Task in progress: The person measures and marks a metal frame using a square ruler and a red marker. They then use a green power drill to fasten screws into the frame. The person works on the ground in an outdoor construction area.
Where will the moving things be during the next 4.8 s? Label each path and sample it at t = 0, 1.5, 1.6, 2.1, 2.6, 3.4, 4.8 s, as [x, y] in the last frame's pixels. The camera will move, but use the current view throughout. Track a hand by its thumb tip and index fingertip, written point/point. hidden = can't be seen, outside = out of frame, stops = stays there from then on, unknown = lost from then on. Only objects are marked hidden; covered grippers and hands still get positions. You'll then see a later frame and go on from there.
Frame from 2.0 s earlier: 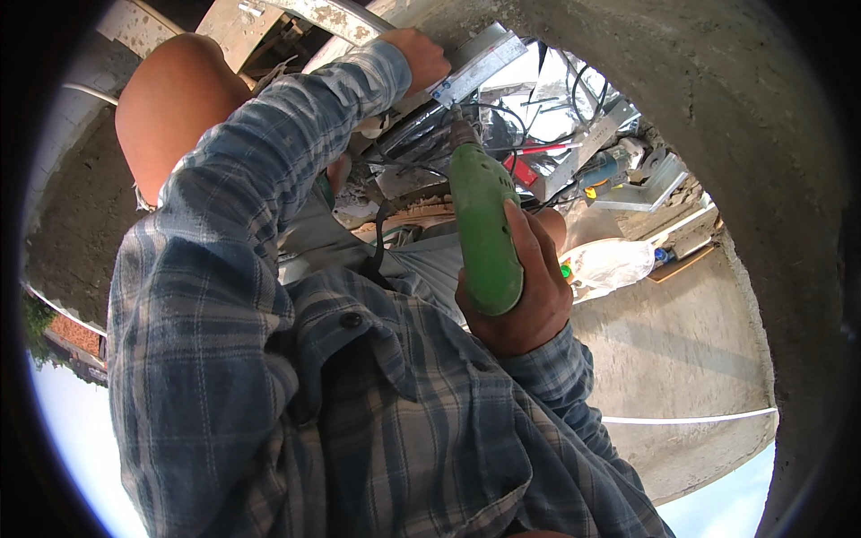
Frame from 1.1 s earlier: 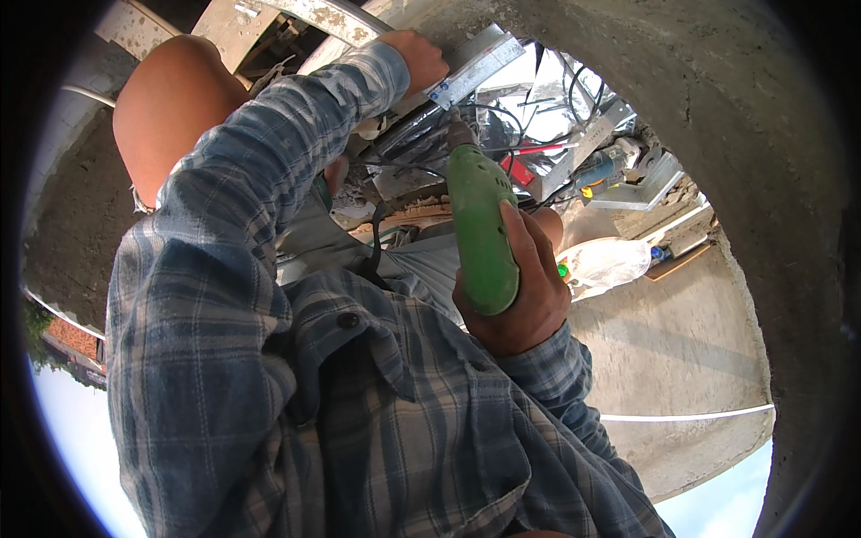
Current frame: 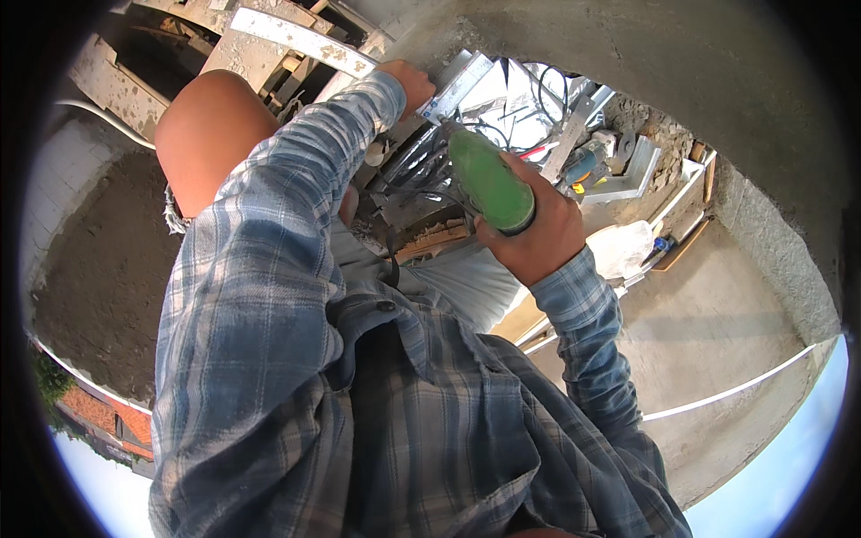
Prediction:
green power drill: [487, 182] [555, 276] [555, 271] [554, 271] [555, 247] [525, 171] [537, 178]
L-shaped metal frame piece: [444, 91] [675, 383] [675, 398] [608, 470] [624, 359] [485, 351] [280, 358]
steel try square with red handle: [568, 141] [568, 141] [568, 141] [568, 141] [568, 141] [568, 141] [562, 102]
left hand: [396, 112]/[409, 99] [693, 418]/[698, 342] [732, 449]/[740, 348] [703, 465]/[740, 466] [760, 368]/[754, 345] [625, 473]/[644, 346] [166, 348]/[208, 312]
right hand: [491, 220]/[510, 161] [558, 279]/[553, 257] [560, 275]/[552, 253] [563, 271]/[554, 251] [566, 249]/[559, 231] [538, 179]/[521, 168] [559, 119]/[564, 119]

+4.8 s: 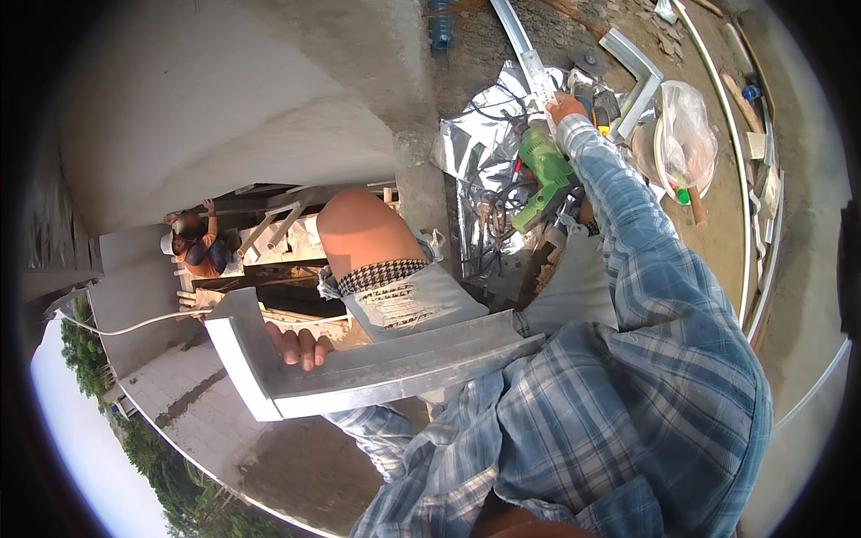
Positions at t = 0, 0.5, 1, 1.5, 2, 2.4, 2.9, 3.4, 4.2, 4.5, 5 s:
L-shaped metal frame piece: [343, 381] [354, 353] [384, 370] [386, 316] [484, 161] [550, 219] [524, 208] [557, 214] [547, 271] [567, 254] [556, 246]
steel try square with red handle: [541, 91] [511, 86] [591, 102] [655, 134] [734, 271] [671, 300] [613, 259] [642, 276] [525, 204] [568, 275] [542, 230]
left hand: [260, 360]/[274, 336] [260, 342]/[285, 291] [275, 361]/[302, 302] [286, 307]/[310, 254] [347, 135]/[412, 73] [509, 178]/[567, 170] [477, 173]/[487, 178] [561, 283]/[595, 262] [459, 210]/[470, 201] [520, 241]/[507, 215] [487, 215]/[482, 192]
right hand: [548, 105]/[554, 100] [524, 96]/[525, 84] [595, 81]/[602, 79] [703, 95]/[692, 85] [801, 90]/outside [672, 164]/[635, 137] [626, 170]/[599, 159] [664, 173]/[624, 164] [547, 283]/[545, 273] [560, 267]/[561, 254] [550, 269]/[553, 245]

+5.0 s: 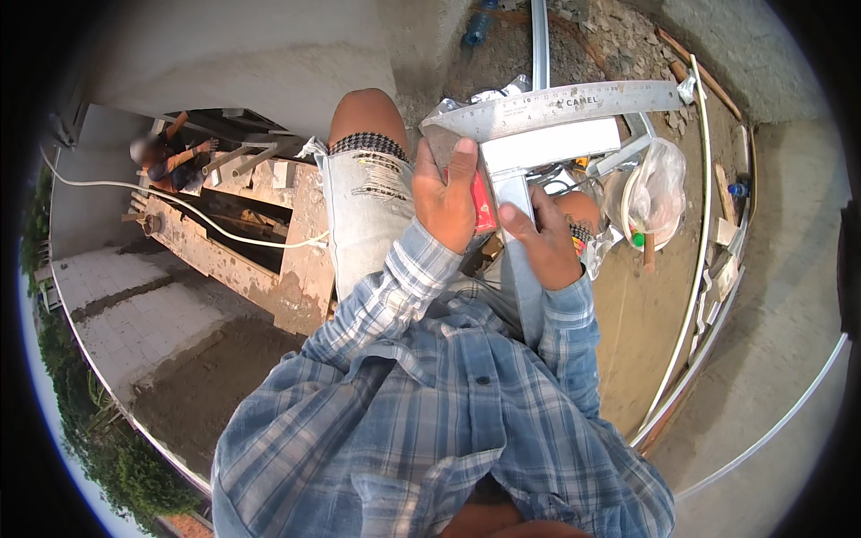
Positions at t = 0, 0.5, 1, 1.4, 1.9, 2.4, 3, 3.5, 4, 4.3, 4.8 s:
L-shaped metal frame piece: [511, 199] [519, 202] [518, 202] [516, 212] [519, 211] [512, 224] [512, 225] [503, 217] [602, 252] [599, 229] [489, 136]
steel try square with red handle: [514, 113] [526, 113] [523, 115] [540, 123] [529, 126] [540, 126] [533, 124] [474, 76] [469, 89] [461, 88] [470, 91]
left hand: [463, 143]/[463, 133] [468, 141]/[467, 130] [474, 141]/[472, 123] [471, 155]/[470, 130] [474, 158]/[477, 133] [469, 160]/[468, 135] [466, 156]/[472, 134] [426, 118]/[438, 110] [471, 104]/[465, 111] [456, 106]/[445, 110] [519, 101]/[518, 49]
right hand: [502, 210]/[508, 205] [508, 212]/[513, 206] [507, 208]/[506, 198] [504, 228]/[511, 199] [504, 226]/[509, 201] [624, 188]/[561, 176] [624, 186]/[549, 158] [518, 232]/[532, 189] [632, 213]/[615, 211] [626, 171]/[604, 172] [570, 39]/[537, 32]

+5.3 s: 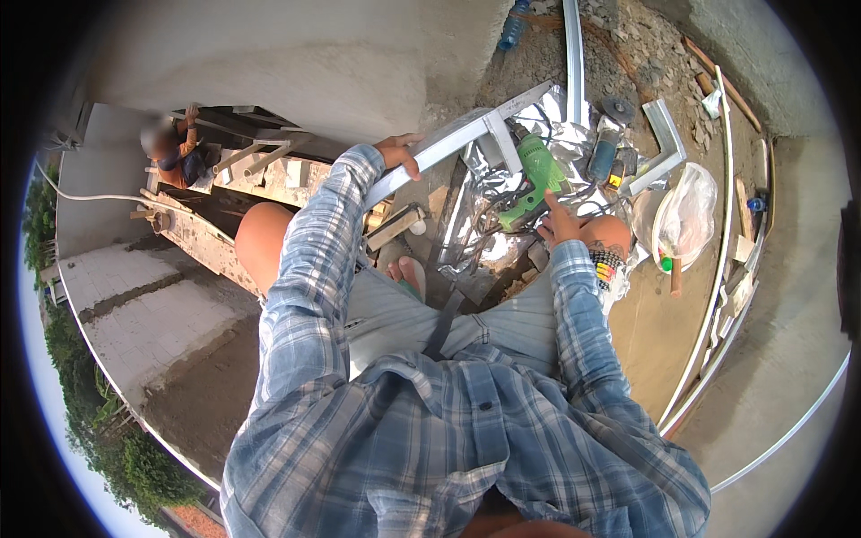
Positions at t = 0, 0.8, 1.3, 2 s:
green power drill: [540, 172] [653, 229] [634, 268] [662, 259]
L-shaped metal frame piece: [451, 141] [479, 150] [462, 171] [507, 161]
left hand: [414, 177]/[426, 139] [451, 168]/[457, 150] [491, 140]/[495, 121] [442, 399]/[457, 384]
right hand: [547, 194]/[555, 203] [666, 267]/[652, 245] [644, 291]/[631, 267] [630, 288]/[618, 267]

